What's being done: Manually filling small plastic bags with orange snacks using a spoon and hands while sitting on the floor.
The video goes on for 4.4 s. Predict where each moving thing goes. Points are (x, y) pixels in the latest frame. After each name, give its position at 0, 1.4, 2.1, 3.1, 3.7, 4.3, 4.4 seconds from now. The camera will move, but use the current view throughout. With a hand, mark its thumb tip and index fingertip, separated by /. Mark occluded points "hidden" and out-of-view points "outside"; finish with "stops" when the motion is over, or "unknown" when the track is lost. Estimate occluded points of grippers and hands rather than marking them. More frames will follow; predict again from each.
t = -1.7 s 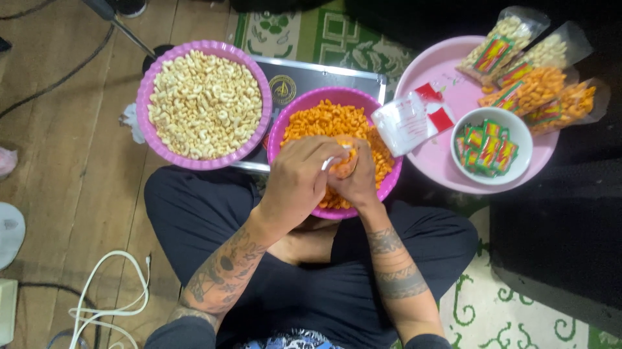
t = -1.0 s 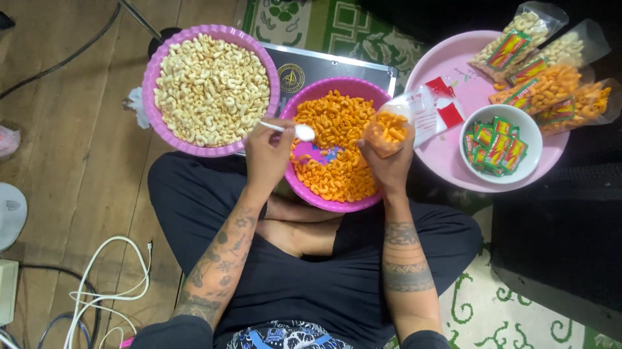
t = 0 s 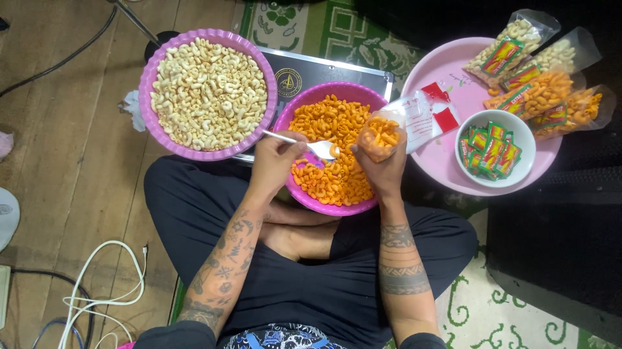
white plastic spoon: (301, 143) (332, 167) (338, 175) (313, 158) (331, 151) (326, 160) (327, 161)
clear bag of orange snacks: (379, 138) (348, 154) (349, 153) (366, 142) (347, 156) stops
left hand: (305, 145)/(306, 138) (335, 161)/(347, 160) (341, 159)/(355, 160) (319, 161)/(335, 152) (345, 151)/(341, 151) (343, 155)/(342, 151) (346, 158)/(343, 154)
right hand: (347, 143)/(383, 125) (326, 166)/(351, 137) (333, 156)/(358, 137) (339, 154)/(371, 131) (334, 166)/(344, 138) (355, 156)/(352, 136) (360, 154)/(351, 136)

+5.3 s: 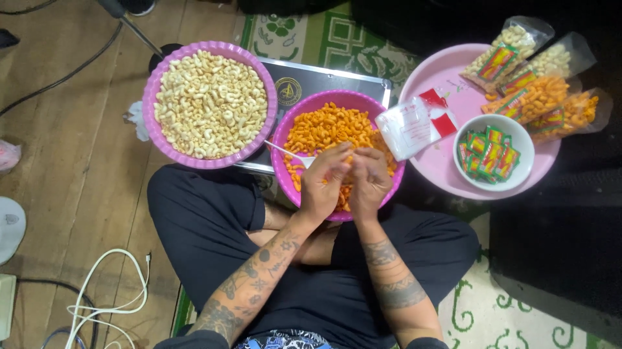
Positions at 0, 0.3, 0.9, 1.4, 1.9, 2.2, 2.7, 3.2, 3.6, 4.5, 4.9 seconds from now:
clear bag of orange snacks: (348, 167) (354, 185) (331, 185) (304, 193) (299, 194) (295, 197) (298, 197) (307, 207) (326, 211) (598, 57) (569, 47)
left hand: (352, 166)/(354, 154) (353, 175)/(365, 167) (336, 163)/(353, 175) (311, 176)/(328, 164) (303, 169)/(318, 178) (304, 171)/(318, 181) (306, 179)/(323, 171) (330, 190)/(340, 184) (338, 189)/(349, 188) (532, 114)/(546, 61) (510, 105)/(521, 68)
right hand: (354, 160)/(351, 158) (358, 176)/(362, 172) (356, 181)/(341, 171) (355, 176)/(336, 181) (338, 175)/(325, 167) (364, 204)/(387, 168) (340, 188)/(345, 164) (361, 193)/(347, 183) (344, 193)/(349, 184) (616, 65)/(599, 64) (569, 73)/(585, 59)

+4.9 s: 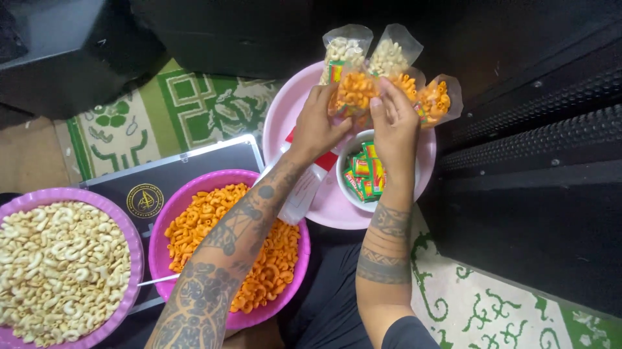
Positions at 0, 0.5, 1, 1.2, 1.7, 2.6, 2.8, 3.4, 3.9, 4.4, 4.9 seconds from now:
clear bag of orange snacks: (355, 93) (345, 94) (325, 98) (307, 134) stops
red and white pack of plastic bags: (304, 184) (304, 184) (304, 184) (304, 184) (247, 164) (213, 320) (208, 321) (201, 335) (222, 316) (281, 199) (268, 189)
empty clear plastic bag: hidden hidden hidden hidden hidden hidden hidden hidden outside (192, 343) (243, 277)
left hand: (350, 123)/(340, 84) (340, 121)/(331, 89) (324, 118)/(309, 93) (282, 203)/(283, 196) (206, 317)/(206, 307) (191, 348)/(184, 319) outside/(123, 346) outside outside/(99, 345) (164, 344)/(165, 329) (224, 291)/(222, 274)
right hand: (375, 99)/(383, 77) (365, 101)/(376, 78) (371, 110)/(371, 96) (319, 172)/(312, 172) (242, 212)/(241, 197) (214, 345)/(214, 319) (217, 336)/(215, 321) (219, 336)/(212, 326) (231, 317)/(231, 309) (309, 195)/(294, 182) (264, 283)/(275, 244)

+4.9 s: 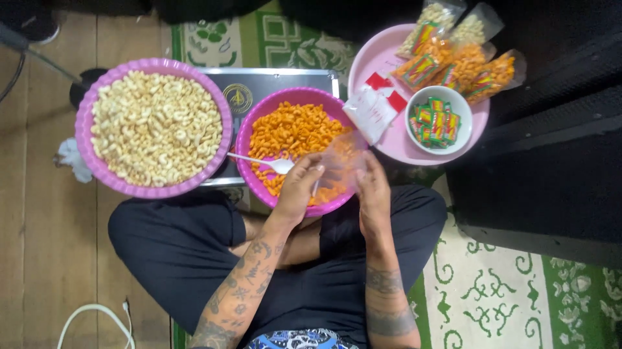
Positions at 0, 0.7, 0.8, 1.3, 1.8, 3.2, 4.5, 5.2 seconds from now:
white plastic spoon: (262, 162) (262, 162) (262, 162) (262, 162) (262, 162) (262, 162) (261, 147) hidden
empty clear plastic bag: (339, 166) (317, 181) (315, 175) (313, 198) (310, 188) (330, 168) (326, 162) (319, 173)
left hand: (322, 171)/(325, 157) (288, 189)/(290, 182) (284, 189)/(286, 181) (306, 202)/(297, 186) (298, 197)/(292, 187) (248, 158)/(233, 158) (231, 146)/(223, 146) (314, 170)/(320, 162)
right hand: (356, 172)/(367, 152) (349, 176)/(346, 177) (374, 175)/(352, 169) (309, 203)/(317, 196) (316, 193)/(320, 190) (307, 170)/(326, 145) (304, 164)/(319, 140) (299, 185)/(306, 152)

